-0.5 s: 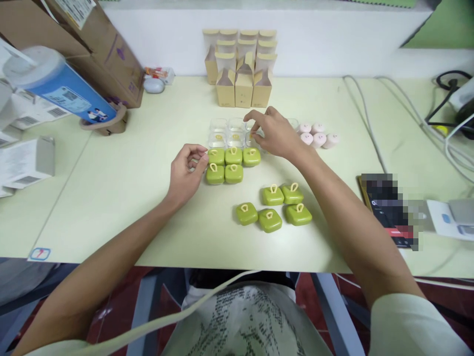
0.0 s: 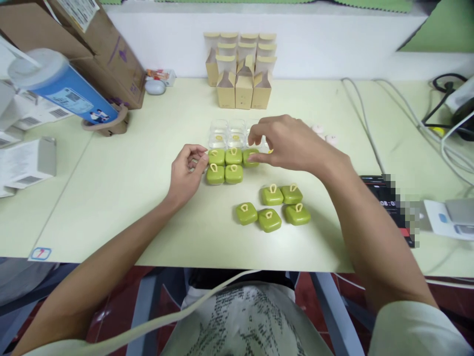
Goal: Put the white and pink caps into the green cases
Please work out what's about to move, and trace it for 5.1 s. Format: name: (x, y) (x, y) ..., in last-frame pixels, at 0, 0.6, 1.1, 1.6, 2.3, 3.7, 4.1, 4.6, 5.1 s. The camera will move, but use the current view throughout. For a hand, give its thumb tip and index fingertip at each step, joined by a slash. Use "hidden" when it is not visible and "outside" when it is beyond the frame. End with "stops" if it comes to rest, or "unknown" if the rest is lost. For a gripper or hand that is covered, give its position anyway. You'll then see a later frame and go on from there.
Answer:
green case with yellow loop: (247, 213) (247, 214) (228, 188) (229, 198) (224, 198) (239, 197) (200, 171) (225, 189) (257, 189)
green case with yellow loop: (250, 156) (250, 156) (250, 156) (250, 156) (250, 156) (250, 156) (250, 156) (256, 171) (268, 163)
white and pink cap: (331, 140) (331, 142) (293, 148) (245, 196) (236, 192) (239, 195) (203, 162) (239, 188) hidden
left hand: (209, 154)/(205, 152) (243, 223)/(260, 218) (242, 213)/(236, 172) (247, 221)/(238, 180) (248, 215)/(226, 187) (250, 209)/(248, 188) (203, 171)/(211, 150) (243, 204)/(237, 170) (253, 194)/(269, 190)
right hand: (249, 150)/(255, 144) (297, 139)/(300, 117) (281, 162)/(288, 132) (248, 205)/(244, 186) (233, 215)/(238, 184) (253, 200)/(244, 190) (270, 180)/(257, 176) (264, 169)/(261, 170) (270, 157)/(266, 160)

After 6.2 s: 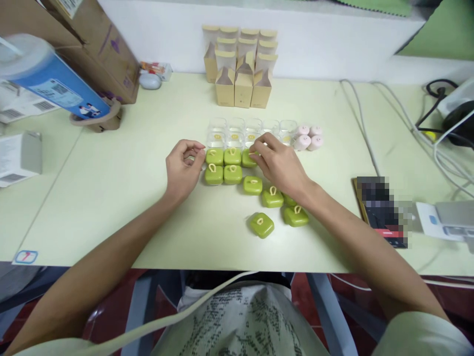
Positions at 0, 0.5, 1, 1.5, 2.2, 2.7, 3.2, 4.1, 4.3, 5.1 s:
green case with yellow loop: (253, 185) (253, 185) (253, 181) (254, 180) (256, 182) (255, 185) (256, 179) (257, 174) (255, 175) (250, 178)
green case with yellow loop: (273, 198) (273, 198) (273, 198) (273, 198) hidden hidden (273, 190) stops
right hand: (256, 153)/(251, 156) (255, 154)/(250, 153) (262, 187)/(263, 184) (261, 189)/(247, 172) (251, 185)/(252, 180) (249, 175)/(251, 183) (255, 163)/(248, 167) (259, 155)/(259, 157) (258, 176)/(263, 169) (259, 181)/(254, 178)

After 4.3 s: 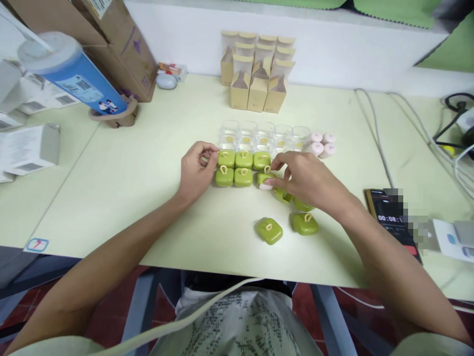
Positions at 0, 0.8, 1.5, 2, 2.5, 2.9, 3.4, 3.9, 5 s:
green case with yellow loop: (270, 230) (270, 230) (270, 230) (270, 230) (270, 230) (270, 230) (264, 233) (256, 200) (256, 201)
white and pink cap: (315, 148) (315, 148) (315, 148) (315, 148) (315, 148) (317, 148) (317, 149) hidden (271, 202)
left hand: (218, 154)/(218, 153) (215, 154)/(216, 152) (218, 158)/(219, 158) (215, 156)/(217, 155) (218, 148)/(213, 139) (252, 216)/(264, 203) (266, 246)/(280, 231) (267, 221)/(268, 189) (266, 226)/(268, 185)
right hand: (268, 180)/(274, 174) (269, 186)/(265, 182) (271, 184)/(264, 180) (274, 180)/(267, 167) (333, 137)/(329, 132) (313, 154)/(314, 144) (312, 154)/(313, 147) unknown

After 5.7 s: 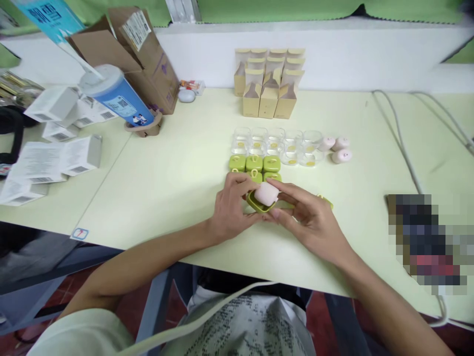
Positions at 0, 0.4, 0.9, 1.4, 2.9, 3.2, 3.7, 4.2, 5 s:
green case with yellow loop: (258, 202) (268, 198) (271, 201) (275, 205) (275, 202) (276, 200) (262, 188) (266, 193) (267, 199)
white and pink cap: (267, 194) (268, 196) (270, 199) (274, 200) (288, 194) (293, 193) (310, 179) (306, 190) (285, 197)
left hand: (280, 218)/(258, 187) (276, 218)/(275, 187) (274, 210)/(280, 189) (273, 208)/(286, 192) (276, 217)/(282, 185) (273, 215)/(285, 183) (267, 209)/(275, 170) (271, 214)/(273, 179) (276, 219)/(276, 184)
right hand: (271, 210)/(263, 182) (276, 206)/(268, 180) (283, 205)/(269, 194) (286, 200)/(272, 195) (282, 207)/(286, 187) (290, 204)/(301, 173) (305, 195)/(321, 187) (295, 205)/(303, 182) (283, 206)/(281, 189)

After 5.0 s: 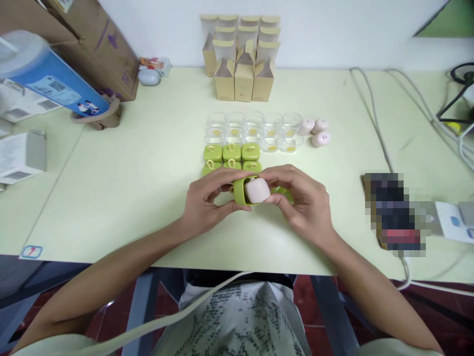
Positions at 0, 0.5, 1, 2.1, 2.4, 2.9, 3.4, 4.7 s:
green case with yellow loop: (243, 192) (237, 197) (247, 191) (256, 185) (298, 156) (274, 157) (268, 154) (269, 152)
white and pink cap: (257, 190) (246, 189) (246, 188) (244, 182) (288, 148) hidden hidden hidden
left hand: (254, 213)/(252, 175) (258, 217)/(238, 176) (256, 204)/(256, 181) (249, 202)/(252, 166) (247, 203)/(261, 198) (203, 150)/(202, 145) (207, 150)/(205, 148) (211, 150)/(204, 149)
right hand: (260, 198)/(256, 181) (250, 207)/(242, 170) (259, 196)/(244, 181) (250, 202)/(250, 165) (285, 173)/(297, 132) (276, 166)/(268, 149) (273, 162)/(266, 151) (276, 160)/(266, 152)

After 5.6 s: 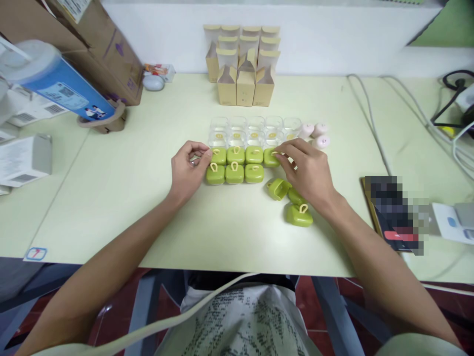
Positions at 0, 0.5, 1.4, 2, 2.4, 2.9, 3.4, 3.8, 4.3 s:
green case with yellow loop: (278, 188) (278, 188) (278, 188) (278, 188) (278, 188) (278, 188) (276, 200) (238, 178) (244, 190)
white and pink cap: (321, 142) (321, 142) (321, 142) (321, 142) (321, 142) (321, 142) (361, 117) (272, 167) (257, 187)
left hand: (214, 151)/(207, 151) (214, 151)/(207, 150) (212, 150)/(206, 150) (213, 152)/(207, 150) (213, 152)/(207, 150) (238, 187)/(246, 179) (270, 200)/(294, 193) (246, 189)/(251, 163) (256, 201)/(256, 167)
right hand: (279, 154)/(272, 153) (278, 155)/(274, 158) (275, 155)/(274, 149) (278, 152)/(271, 155) (277, 151)/(270, 153) (322, 142)/(334, 130) (350, 126)/(357, 109) (277, 182)/(275, 157) (264, 190)/(254, 176)

